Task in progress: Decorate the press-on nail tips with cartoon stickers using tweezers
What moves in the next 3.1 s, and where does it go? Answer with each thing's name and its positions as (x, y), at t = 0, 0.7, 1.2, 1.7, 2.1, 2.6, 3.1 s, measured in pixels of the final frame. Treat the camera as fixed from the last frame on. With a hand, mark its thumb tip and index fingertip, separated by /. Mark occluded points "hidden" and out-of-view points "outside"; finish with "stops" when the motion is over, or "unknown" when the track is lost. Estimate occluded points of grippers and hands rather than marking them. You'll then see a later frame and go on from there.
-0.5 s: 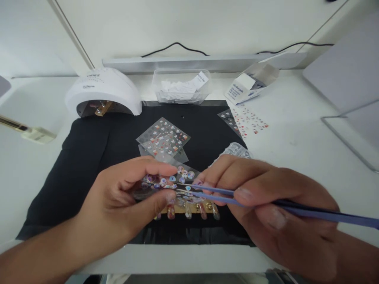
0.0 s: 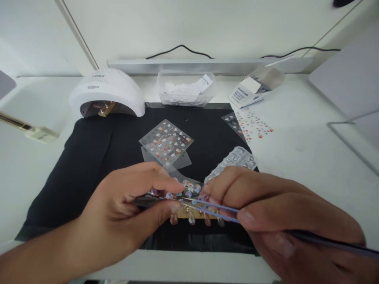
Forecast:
blue tweezers: hidden (278, 229) hidden (279, 226) (285, 208) hidden outside
clear sheet of purple and blue cartoon stickers: (175, 194) (176, 197) (176, 199) (174, 195) (176, 194) (155, 156) (154, 156)
left hand: (177, 199)/(189, 194) (179, 207)/(189, 205) (180, 205)/(190, 204) (179, 202)/(189, 196) (178, 198)/(183, 183) (152, 155)/(148, 138) (179, 223)/(188, 201)

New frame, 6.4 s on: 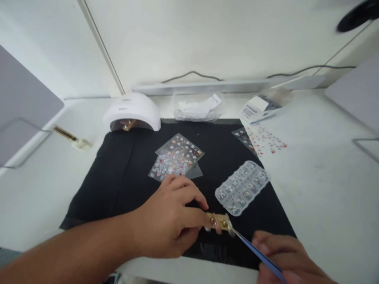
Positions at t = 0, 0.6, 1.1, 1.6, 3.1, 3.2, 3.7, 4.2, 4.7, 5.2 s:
blue tweezers: hidden hidden outside hidden (290, 228) (288, 228) (281, 234) (271, 228) (273, 232) (267, 234)
clear sheet of purple and blue cartoon stickers: (168, 166) (168, 166) (168, 166) (176, 169) (190, 194) (190, 197) (189, 201) (187, 204) (190, 198) (189, 201)
left hand: (197, 221)/(215, 231) (203, 221)/(216, 228) (163, 160)/(163, 149) (172, 164)/(169, 151) (190, 203)/(194, 183) (191, 204)/(194, 187) (188, 209)/(196, 189) (184, 205)/(187, 174) (183, 197)/(187, 177) (183, 203)/(193, 190)

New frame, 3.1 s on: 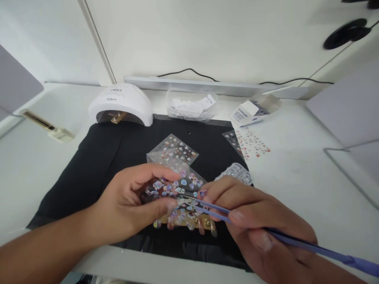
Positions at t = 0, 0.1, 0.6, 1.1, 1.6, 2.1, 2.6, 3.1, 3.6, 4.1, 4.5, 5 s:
blue tweezers: (275, 234) (273, 234) (266, 240) (257, 234) (258, 238) (253, 240) (241, 234) (245, 238) (243, 233) (237, 233) (239, 236) (241, 239)
clear sheet of purple and blue cartoon stickers: (176, 193) (177, 196) (174, 200) (171, 204) (174, 198) (173, 200) (173, 205) (178, 211) (179, 208) (178, 212) stops
left hand: (176, 202)/(182, 182) (177, 204)/(182, 186) (173, 209)/(184, 189) (169, 205)/(175, 172) (169, 196)/(175, 176) (169, 203)/(180, 189) (170, 205)/(179, 201) (176, 215)/(182, 203) (177, 214)/(182, 209) (174, 214)/(182, 213) (177, 215)/(183, 216) (177, 216)/(182, 217)
right hand: (252, 233)/(228, 221) (253, 235)/(227, 221) (254, 248)/(226, 234) (252, 236)/(225, 230) (252, 238)/(224, 229) (244, 242)/(217, 230) (245, 246)/(216, 229) (245, 247)/(221, 243) (255, 270)/(220, 263) (245, 283)/(214, 279) (230, 240)/(214, 246) (280, 280)/(229, 263)

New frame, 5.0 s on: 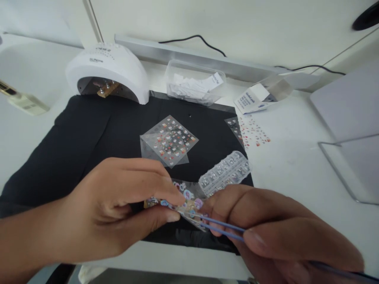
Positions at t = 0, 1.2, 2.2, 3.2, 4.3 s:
clear sheet of purple and blue cartoon stickers: (179, 204) (170, 207) (175, 204) (175, 207) (174, 207)
left hand: (179, 207)/(185, 209) (173, 212)/(180, 196) (171, 207)/(184, 210) (164, 212)/(180, 205) (171, 208)/(182, 213)

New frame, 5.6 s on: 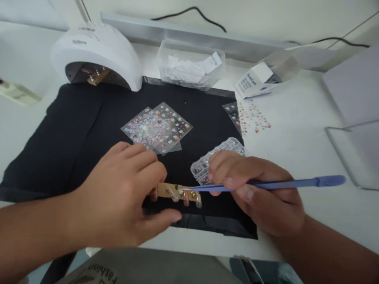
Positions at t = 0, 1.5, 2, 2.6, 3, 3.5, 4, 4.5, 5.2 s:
blue tweezers: (264, 185) (248, 212) (241, 206) (236, 200) (235, 198) stops
small pale blue cartoon sticker: (181, 192) (178, 202) (175, 197) (174, 197) (174, 196) (174, 196) (174, 195) hidden hidden
left hand: (172, 202)/(155, 191) (171, 198)/(169, 192) (173, 196)/(171, 191) (171, 197)/(170, 192) (171, 196)/(171, 192) (172, 199)/(170, 194) (171, 198)/(170, 192) (166, 199)/(161, 211) (165, 199)/(168, 211)
right hand: (235, 185)/(222, 188) (231, 207)/(220, 205) (226, 204)/(217, 201) (219, 197)/(214, 195) (219, 196)/(213, 194) stops

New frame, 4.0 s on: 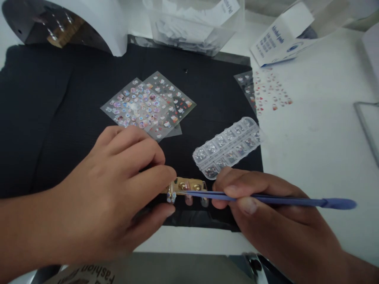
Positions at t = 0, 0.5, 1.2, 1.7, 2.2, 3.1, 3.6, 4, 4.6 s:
blue tweezers: (268, 200) (269, 200) (272, 201) (274, 198) (306, 200) (314, 202) (308, 200) stops
left hand: (170, 196)/(169, 188) (163, 198)/(157, 213) (161, 198)/(166, 213) (159, 198)/(167, 211) (168, 199)/(177, 202) (168, 196)/(178, 198) (165, 195)/(171, 202) (169, 197)/(170, 203) (167, 197)/(181, 201)
right hand: (237, 195)/(230, 195) (237, 195)/(228, 195) (237, 196)/(227, 194) (242, 193)/(234, 192) (285, 192)/(273, 187) (288, 193)/(268, 188) (281, 189)/(263, 185) (277, 191)/(266, 188) (281, 192)/(265, 187)

